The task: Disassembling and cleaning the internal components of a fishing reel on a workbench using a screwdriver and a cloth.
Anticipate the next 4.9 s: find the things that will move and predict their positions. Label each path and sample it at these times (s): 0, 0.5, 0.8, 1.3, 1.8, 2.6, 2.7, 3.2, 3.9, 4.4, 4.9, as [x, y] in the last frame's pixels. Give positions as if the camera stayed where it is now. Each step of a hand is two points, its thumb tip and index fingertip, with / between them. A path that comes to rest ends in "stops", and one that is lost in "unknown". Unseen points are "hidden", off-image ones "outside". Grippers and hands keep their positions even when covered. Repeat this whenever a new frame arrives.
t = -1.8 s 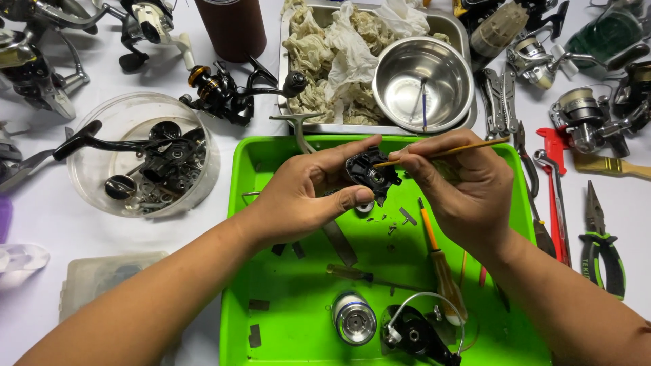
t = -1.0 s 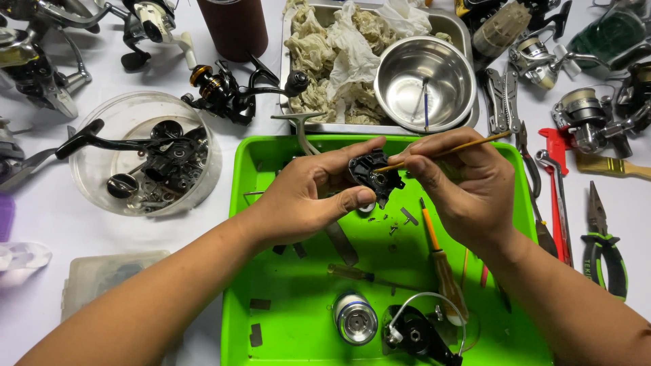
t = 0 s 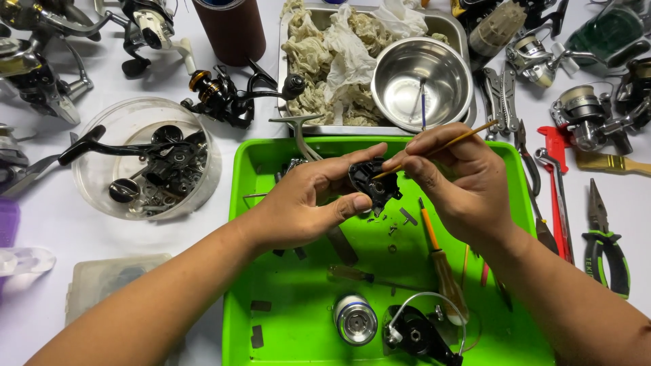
black reel side cover: [374, 184] [374, 184] [373, 184] [374, 185] [374, 183] [358, 160] [357, 158] [359, 158] [356, 153] [326, 124] [321, 122]
thin wooden-handled brush: [434, 150] [429, 156] [428, 156] [433, 153] [452, 143] [441, 171] [440, 170] [452, 167] [445, 166] [418, 151] [380, 155]
left hand: [368, 202]/[383, 149] [369, 205]/[385, 156] [367, 205]/[386, 161] [368, 204]/[384, 153] [371, 203]/[385, 149] [359, 184]/[361, 131] [357, 182]/[360, 129] [363, 187]/[359, 129] [359, 180]/[356, 127] [336, 150]/[317, 98] [334, 148]/[307, 91]
right hand: [405, 164]/[415, 155] [401, 171]/[407, 163] [401, 171]/[405, 163] [408, 167]/[412, 161] [420, 156]/[428, 146] [405, 172]/[404, 165] [406, 172]/[402, 163] [417, 164]/[418, 161] [409, 164]/[408, 162] [410, 165]/[401, 132] [379, 176]/[379, 155]

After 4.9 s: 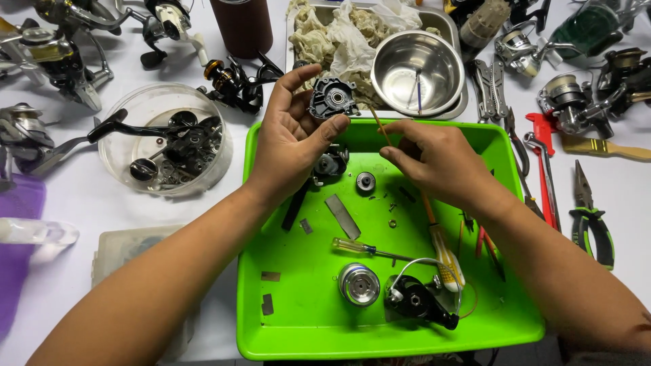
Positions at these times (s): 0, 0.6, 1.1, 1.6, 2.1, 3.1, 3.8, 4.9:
black reel side cover: [333, 99] [344, 101] [341, 105] [331, 101] [320, 94] [332, 101] [351, 109] [347, 108]
thin wooden-handled brush: [384, 133] [387, 144] [380, 163] stops
crumpled white tissue: [349, 46] [349, 46] [349, 46] [349, 46] [352, 43] [388, 102] [390, 107] [400, 103]
left hand: [344, 121]/[319, 72] [354, 130]/[336, 78] [321, 104]/[326, 89] [318, 108]/[323, 74] [303, 98]/[312, 73] [311, 101]/[325, 75] [338, 122]/[349, 88] [332, 118]/[342, 84]
right hand: [383, 154]/[383, 136] [385, 163]/[386, 146] [381, 171]/[381, 156] [409, 57]/[406, 46] [366, 36]/[366, 42] [380, 116]/[369, 85] [369, 108]/[364, 96] [382, 98]/[387, 84]

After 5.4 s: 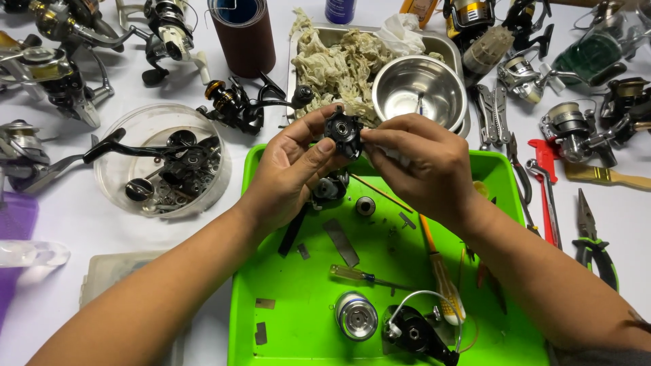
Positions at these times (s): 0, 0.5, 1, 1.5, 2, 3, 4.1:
crumpled white tissue: [397, 156] [389, 159] [389, 163] [391, 170] [389, 168] [393, 159] [400, 147]
left hand: [330, 145]/[337, 108] [330, 143]/[335, 106] [334, 146]/[335, 106] [337, 150]/[338, 109] [341, 152]/[334, 110] [336, 150]/[325, 108] [346, 156]/[342, 115]
right hand: [366, 144]/[364, 133] [361, 151]/[361, 145] [362, 154]/[361, 146] [362, 157]/[360, 150] [361, 157]/[360, 148] [375, 148]/[374, 145] [384, 133]/[383, 130]

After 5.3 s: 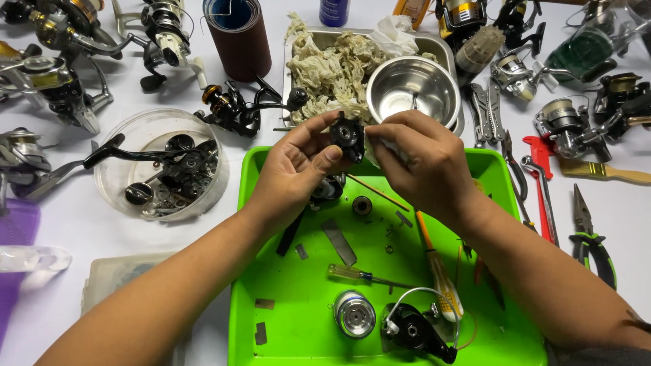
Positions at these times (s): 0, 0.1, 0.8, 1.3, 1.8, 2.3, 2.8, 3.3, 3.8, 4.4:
crumpled white tissue: [387, 150] [393, 147] [397, 142] [394, 139] [391, 153] [384, 152] [381, 162] [391, 152] [377, 171] [391, 160]
left hand: [337, 152]/[340, 115] [336, 151]/[337, 114] [335, 146]/[332, 108] [335, 148]/[321, 105] [346, 156]/[329, 100] [348, 157]/[324, 106] [351, 161]/[323, 110] [355, 163]/[324, 110] [356, 167]/[327, 112] [351, 165]/[324, 111]
right hand: [373, 136]/[369, 131] [376, 134]/[375, 127] [390, 124]/[383, 124] [382, 133]/[375, 122] [369, 137]/[360, 130] [368, 141]/[360, 141] [362, 155]/[366, 152] [370, 143]/[386, 136] [354, 161]/[349, 157] [373, 156]/[376, 139]

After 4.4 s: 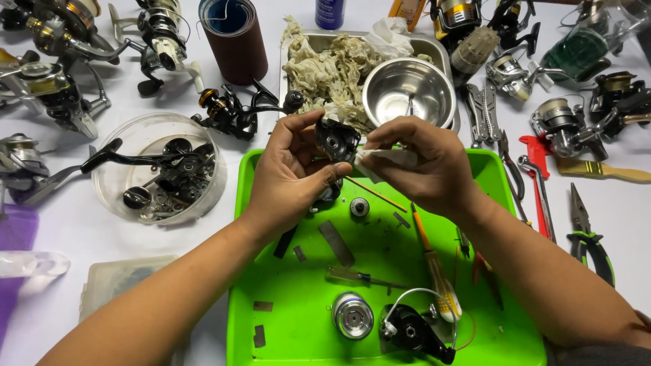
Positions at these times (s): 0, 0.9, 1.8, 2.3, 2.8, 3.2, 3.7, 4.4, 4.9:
black reel side cover: [337, 139] [336, 137] [342, 138] [342, 135] [345, 136] [343, 135] [350, 144] [351, 145] [343, 144]
crumpled white tissue: [387, 162] [376, 160] [387, 154] [393, 148] [388, 152] [385, 155] [389, 150] [394, 145] [387, 150]
left hand: [347, 167]/[320, 113] [342, 161]/[319, 106] [349, 166]/[326, 106] [345, 160]/[325, 101] [339, 157]/[330, 120] [338, 160]/[329, 112] [353, 169]/[340, 117] [348, 163]/[342, 122] [340, 157]/[335, 121]
right hand: [369, 157]/[371, 140] [366, 149]/[355, 154] [367, 148]/[365, 132] [375, 135]/[379, 114] [367, 143]/[371, 120] [363, 149]/[367, 124] [371, 143]/[374, 118] [376, 131]/[385, 115] [364, 141]/[356, 128]

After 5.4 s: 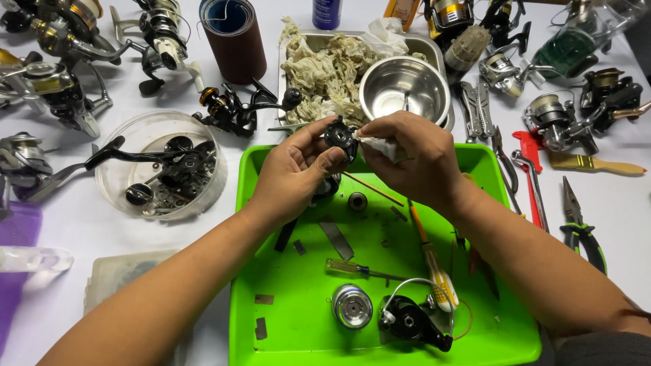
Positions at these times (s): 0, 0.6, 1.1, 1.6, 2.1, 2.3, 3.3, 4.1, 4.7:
black reel side cover: [341, 139] [339, 138] [336, 135] [367, 196] [331, 234] stops
crumpled white tissue: [382, 147] [374, 144] [394, 126] [426, 87] [407, 103] [391, 115] [336, 153] [315, 161] [323, 128]
left hand: [335, 151]/[332, 120] [335, 147]/[336, 115] [331, 144]/[332, 112] [355, 199]/[376, 181] [323, 230]/[330, 217] [341, 180]/[348, 146] [328, 147]/[335, 147] [254, 123]/[345, 114] [355, 207]/[362, 132]
right hand: [361, 142]/[359, 130] [360, 138]/[353, 125] [375, 125]/[381, 109] [427, 72]/[434, 43] [414, 82]/[404, 55] [396, 95]/[389, 69] [347, 146]/[339, 128] [314, 180]/[309, 170] [325, 148]/[322, 131]

